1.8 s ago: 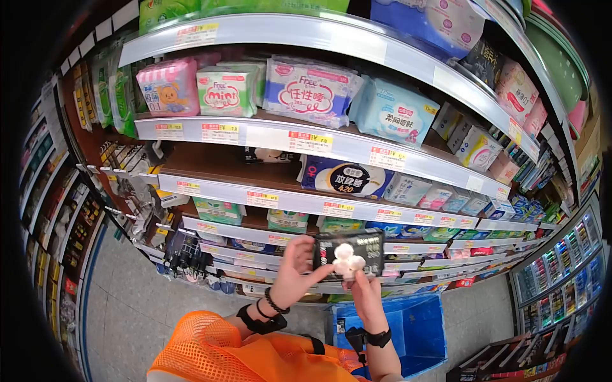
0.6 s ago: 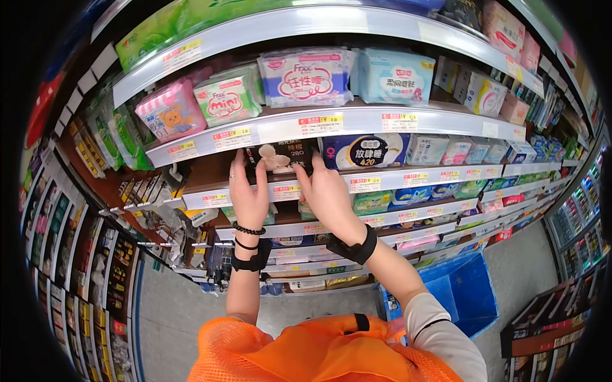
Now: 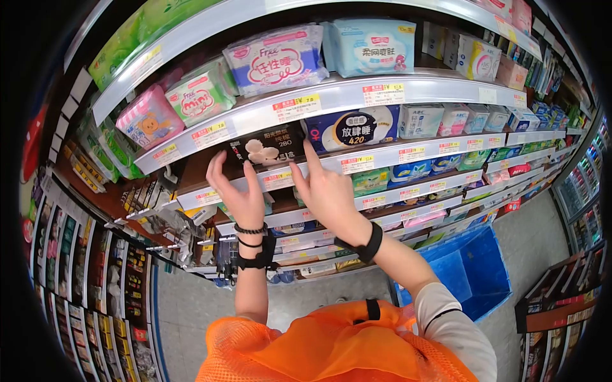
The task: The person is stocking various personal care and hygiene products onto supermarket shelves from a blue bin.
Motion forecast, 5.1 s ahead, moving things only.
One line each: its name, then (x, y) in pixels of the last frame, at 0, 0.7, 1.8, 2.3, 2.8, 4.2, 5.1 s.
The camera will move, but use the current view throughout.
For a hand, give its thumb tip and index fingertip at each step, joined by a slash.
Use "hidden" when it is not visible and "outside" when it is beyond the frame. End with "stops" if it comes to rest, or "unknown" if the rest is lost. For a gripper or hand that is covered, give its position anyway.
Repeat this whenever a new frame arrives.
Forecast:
black sanitary pad pack (240): (404, 278) (404, 278) (403, 271) (418, 268) (344, 254) (201, 178) (204, 165)
left hand: (248, 166)/(227, 155) (424, 267)/(421, 262) (416, 278)/(418, 275) (405, 269)/(402, 259) (340, 257)/(334, 235) (195, 184)/(182, 171) (228, 228)/(216, 215)
right hand: (298, 170)/(310, 154) (423, 265)/(424, 264) (399, 273)/(407, 278) (422, 271)/(418, 273) (361, 259)/(358, 251) (213, 185)/(216, 161) (259, 216)/(271, 197)

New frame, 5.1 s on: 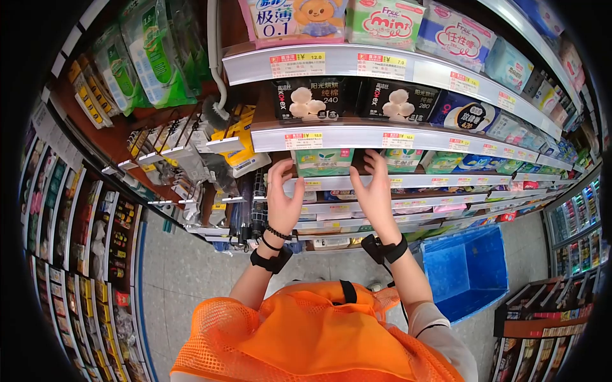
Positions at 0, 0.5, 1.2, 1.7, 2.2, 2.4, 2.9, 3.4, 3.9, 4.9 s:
green sanitary pad pack with pink label: (322, 160) (326, 160) (415, 222) (460, 248) (435, 252) (420, 252) (416, 256) stops
green sanitary pad pack with pink label: (403, 159) (403, 159) (403, 159) (403, 159) (403, 159) (403, 159) (403, 159) (403, 159) (401, 160) (456, 203)
left hand: (302, 177)/(289, 158) (319, 179)/(285, 150) (415, 227)/(398, 189) (466, 240)/(457, 241) (452, 256)/(439, 254) (453, 248)/(441, 248) (452, 237)/(446, 238) (417, 194)/(415, 190) (391, 162)/(374, 139) (458, 195)/(446, 188)
right hand: (348, 167)/(365, 149) (340, 174)/(355, 141) (438, 220)/(431, 208) (476, 244)/(463, 249) (440, 251)/(434, 258) (429, 249)/(425, 256) (422, 255)/(430, 259) (456, 228)/(451, 224) (422, 167)/(437, 140) (480, 213)/(471, 200)

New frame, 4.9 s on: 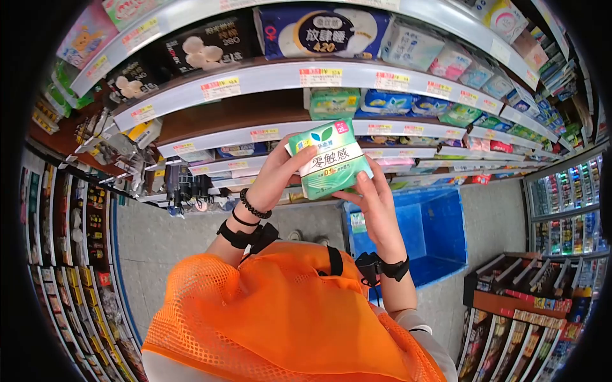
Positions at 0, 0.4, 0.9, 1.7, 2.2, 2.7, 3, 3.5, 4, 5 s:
green sanitary pad pack with pink label: (330, 159) (365, 180) (384, 210) (389, 210) (373, 209) (372, 215) stops
left hand: (311, 148)/(312, 139) (357, 168)/(353, 160) (386, 201)/(381, 205) (381, 197)/(377, 203) (359, 188)/(358, 192) (347, 156)/(349, 159) (336, 116)/(335, 105) (327, 118)/(314, 85) (320, 127)/(307, 93) (322, 122)/(319, 82)
right hand: (356, 174)/(355, 155) (387, 187)/(381, 179) (396, 215)/(386, 214) (392, 212)/(391, 214) (371, 211)/(378, 211) (399, 197)/(396, 197) (386, 159)/(386, 153) (332, 126)/(341, 92) (331, 137)/(340, 104) (337, 143)/(342, 111)

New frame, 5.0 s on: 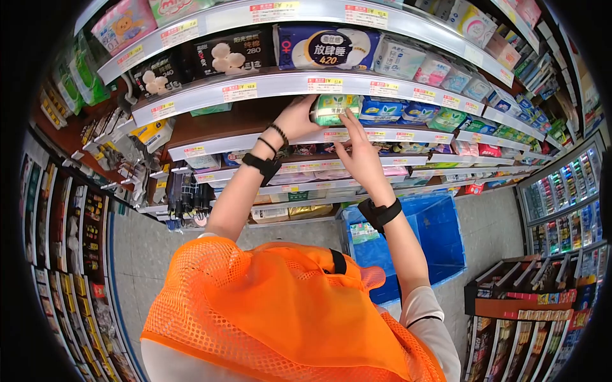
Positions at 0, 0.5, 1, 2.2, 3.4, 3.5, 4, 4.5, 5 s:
green and yellow sanitary pad pack: (337, 109) (354, 163) (378, 195) (386, 218) hidden hidden hidden hidden (385, 217)
blue sanitary pad pack (350): (382, 110) (382, 110) (382, 110) (382, 110) (382, 110) (386, 104) (393, 119) (406, 173) (388, 219)
left hand: (325, 128)/(322, 93) (351, 179)/(345, 147) (380, 192)/(376, 191) (369, 231)/(371, 226) (388, 111)/(391, 94) (384, 111)/(382, 91) (375, 131)/(393, 118) (403, 164)/(401, 153) (378, 226)/(376, 212)
right hand: (339, 145)/(344, 116) (368, 177)/(395, 164) (397, 196)/(394, 201) (391, 213)/(398, 219) (400, 180)/(393, 181) (401, 186)/(394, 187) (403, 186)/(396, 187) (413, 188)/(411, 182) (396, 222)/(389, 225)

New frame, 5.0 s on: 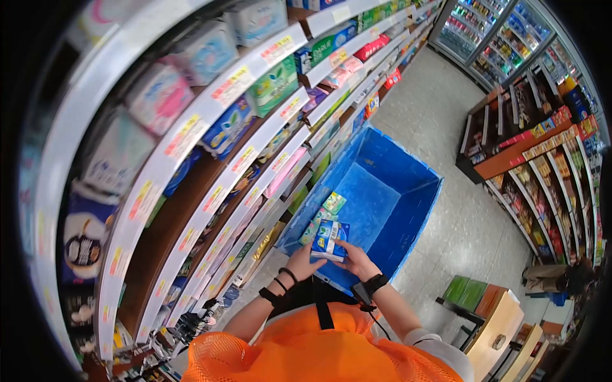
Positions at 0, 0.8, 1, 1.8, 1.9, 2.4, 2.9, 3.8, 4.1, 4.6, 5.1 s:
blue sanitary pad pack (350): (330, 240) (351, 186) stops
dark blue sanitary pad pack (300): (228, 127) (228, 127) (228, 127) (228, 127) (228, 127) (236, 134) (254, 173) (339, 243) (343, 253) (332, 252) (331, 252)
left hand: (324, 260)/(313, 243) (326, 265)/(323, 254) (326, 265)/(323, 255) (298, 235)/(296, 224) (268, 214)/(260, 200) (230, 166)/(212, 148) (243, 213)/(227, 201) (327, 260)/(320, 247) (334, 250)/(330, 249) (319, 237)/(318, 235) (327, 227)/(326, 220)
right hand: (337, 240)/(335, 243) (351, 186)/(360, 186) (351, 189)/(352, 194) (349, 229)/(345, 230) (356, 228)/(351, 228) (364, 246)/(359, 245) (350, 238)/(343, 231) (348, 234)/(344, 235) (347, 245)/(352, 245) (336, 248)/(343, 242) (332, 247)/(328, 250)

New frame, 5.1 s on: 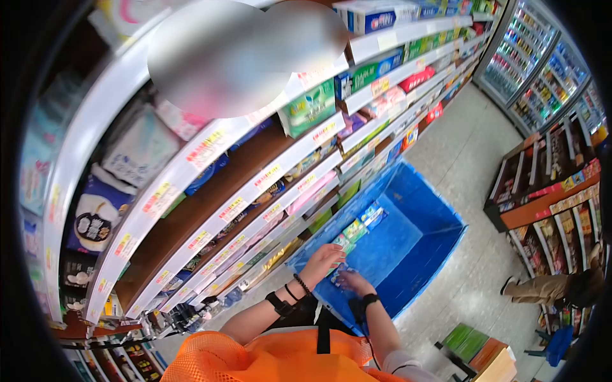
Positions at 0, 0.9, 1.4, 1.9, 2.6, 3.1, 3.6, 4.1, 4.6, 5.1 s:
light green sanitary pad pack: (309, 107) (308, 119) (339, 224) (350, 256) (358, 258) (359, 253) (358, 259) (363, 254) (349, 245) (310, 218)
left hand: (338, 253)/(339, 247) (311, 134)/(284, 113) (331, 224)/(327, 213) (333, 259)/(335, 258) (325, 273)/(328, 274) (326, 274)/(330, 274) (325, 274)/(329, 274) (327, 269)/(332, 272) (323, 241)/(323, 236) (296, 227)/(290, 203)
right hand: (340, 273)/(336, 275) (371, 275)/(366, 272) (366, 261)/(355, 254) (361, 257)/(355, 261) (363, 260)/(371, 263) (353, 257)/(369, 255) (364, 259)/(371, 267) (365, 252)/(366, 256) (365, 253)/(356, 249) (339, 250)/(330, 240)

